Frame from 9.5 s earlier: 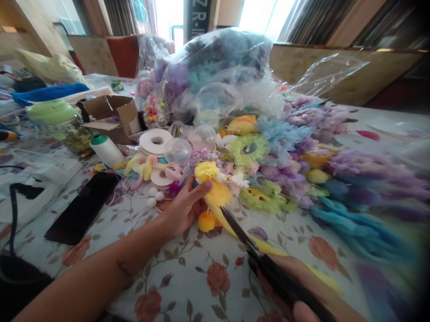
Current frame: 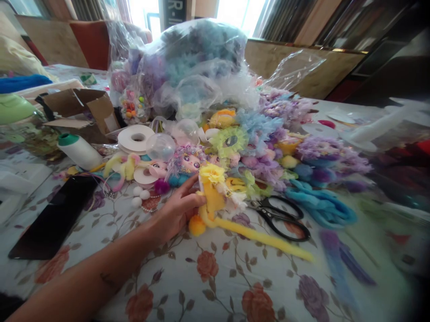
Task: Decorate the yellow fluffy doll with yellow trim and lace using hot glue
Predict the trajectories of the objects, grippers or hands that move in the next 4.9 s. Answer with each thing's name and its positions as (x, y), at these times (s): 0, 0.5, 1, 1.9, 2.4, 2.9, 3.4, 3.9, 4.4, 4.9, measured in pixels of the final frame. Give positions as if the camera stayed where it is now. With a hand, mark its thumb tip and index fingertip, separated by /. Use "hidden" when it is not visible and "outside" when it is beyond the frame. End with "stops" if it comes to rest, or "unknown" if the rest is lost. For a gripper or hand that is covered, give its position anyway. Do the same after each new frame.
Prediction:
yellow fluffy doll with trim: (212, 194) (214, 196) (216, 197) (228, 210) (226, 206) (229, 207) (228, 207) (228, 206) (229, 210) (227, 205)
left hand: (208, 196)/(210, 174) (208, 197)/(204, 172) (208, 197)/(209, 173) (206, 201)/(213, 193) (207, 208)/(212, 211) (208, 208)/(211, 213) (208, 208)/(210, 215) (207, 210)/(211, 213) (209, 210)/(210, 219) (208, 205)/(213, 205)

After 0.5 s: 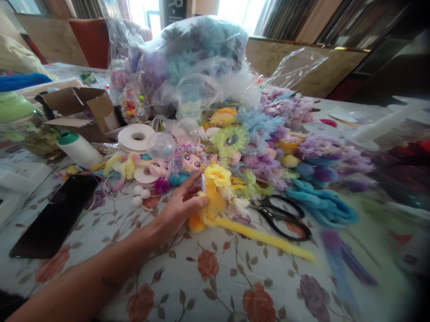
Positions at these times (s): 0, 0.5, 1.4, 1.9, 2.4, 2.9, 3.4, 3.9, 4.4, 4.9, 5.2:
yellow fluffy doll with trim: (215, 195) (217, 196) (230, 210) (228, 206) (230, 206) (230, 207) (230, 205) (231, 209) (229, 204) (230, 207) (231, 207)
left hand: (209, 196)/(206, 171) (209, 196)/(211, 172) (208, 200)/(215, 193) (208, 208)/(213, 210) (209, 207)/(213, 212) (209, 208)/(211, 215) (209, 209)/(212, 213) (210, 210)/(211, 219) (209, 204)/(215, 205) (209, 209)/(214, 210) (210, 209)/(214, 213)

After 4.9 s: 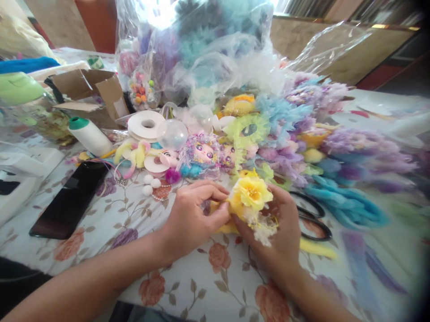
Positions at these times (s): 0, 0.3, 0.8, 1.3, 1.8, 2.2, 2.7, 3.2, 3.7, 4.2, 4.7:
yellow fluffy doll with trim: (248, 201) (250, 202) (251, 202) (251, 202) (247, 215) (247, 203) (245, 200) (246, 205) (234, 201) (237, 205) (231, 198)
left hand: (225, 202)/(230, 204) (226, 202)/(231, 208) (227, 202)/(232, 207) (227, 202)/(233, 210) (226, 200)/(227, 213) (228, 193)/(233, 193) (232, 200)/(234, 178) (249, 216)/(252, 189) (238, 203)/(244, 189) (243, 200)/(251, 193) (241, 211)/(248, 189)
right hand: (235, 210)/(260, 184) (235, 213)/(262, 185) (235, 213)/(262, 185) (236, 215)/(264, 186) (230, 220)/(256, 191) (235, 210)/(255, 185) (241, 205)/(250, 185) (251, 193)/(249, 186) (249, 192)/(243, 179) (238, 205)/(247, 189) (257, 206)/(268, 201)

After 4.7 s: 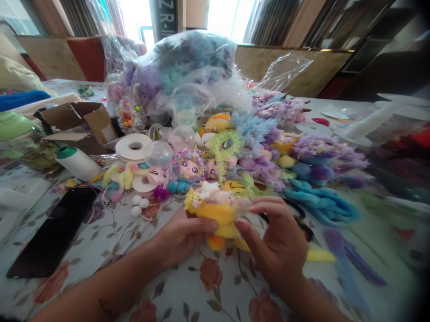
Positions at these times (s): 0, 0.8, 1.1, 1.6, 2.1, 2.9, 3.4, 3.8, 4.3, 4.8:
yellow fluffy doll with trim: (212, 210) (202, 197) (205, 196) (199, 191) (199, 192) (197, 190) (194, 189) (196, 190) (215, 213) (212, 208)
white hot glue gun: (413, 247) (413, 247) (413, 247) (413, 247) (413, 247) (413, 247) outside (391, 225) (281, 209) (257, 199)
left hand: (221, 223)/(227, 201) (208, 196)/(207, 186) (206, 194)/(209, 187) (199, 186)/(205, 192) (195, 186)/(208, 197) (196, 191)/(197, 193) (190, 191)/(200, 191) (191, 187)/(201, 192) (214, 209)/(224, 211) (220, 219)/(221, 199)
right hand: (235, 215)/(243, 210) (223, 225)/(221, 226) (217, 239)/(206, 229) (208, 257)/(200, 238) (205, 256)/(193, 244) (394, 240)/(397, 235) (403, 234)/outside unknown

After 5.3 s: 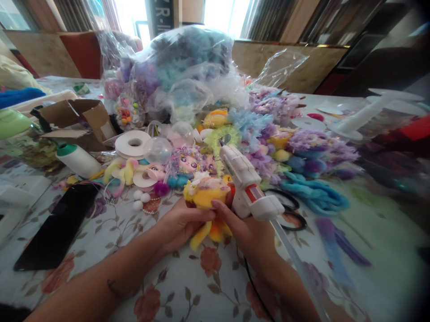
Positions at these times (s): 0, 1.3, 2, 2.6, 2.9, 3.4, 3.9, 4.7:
yellow fluffy doll with trim: (208, 198) (187, 180) stops
white hot glue gun: (248, 185) (246, 229) (246, 229) (249, 230) stops
left hand: (219, 213)/(219, 188) (190, 181)/(192, 177) (193, 181)/(193, 181) stops
right hand: (216, 198)/(229, 203) (233, 242)/(229, 241) (230, 245)/(230, 255) (233, 247)/(236, 264) (233, 245)/(237, 270) (230, 246)/(233, 263) (233, 244)/(235, 267) (234, 243)/(236, 262)

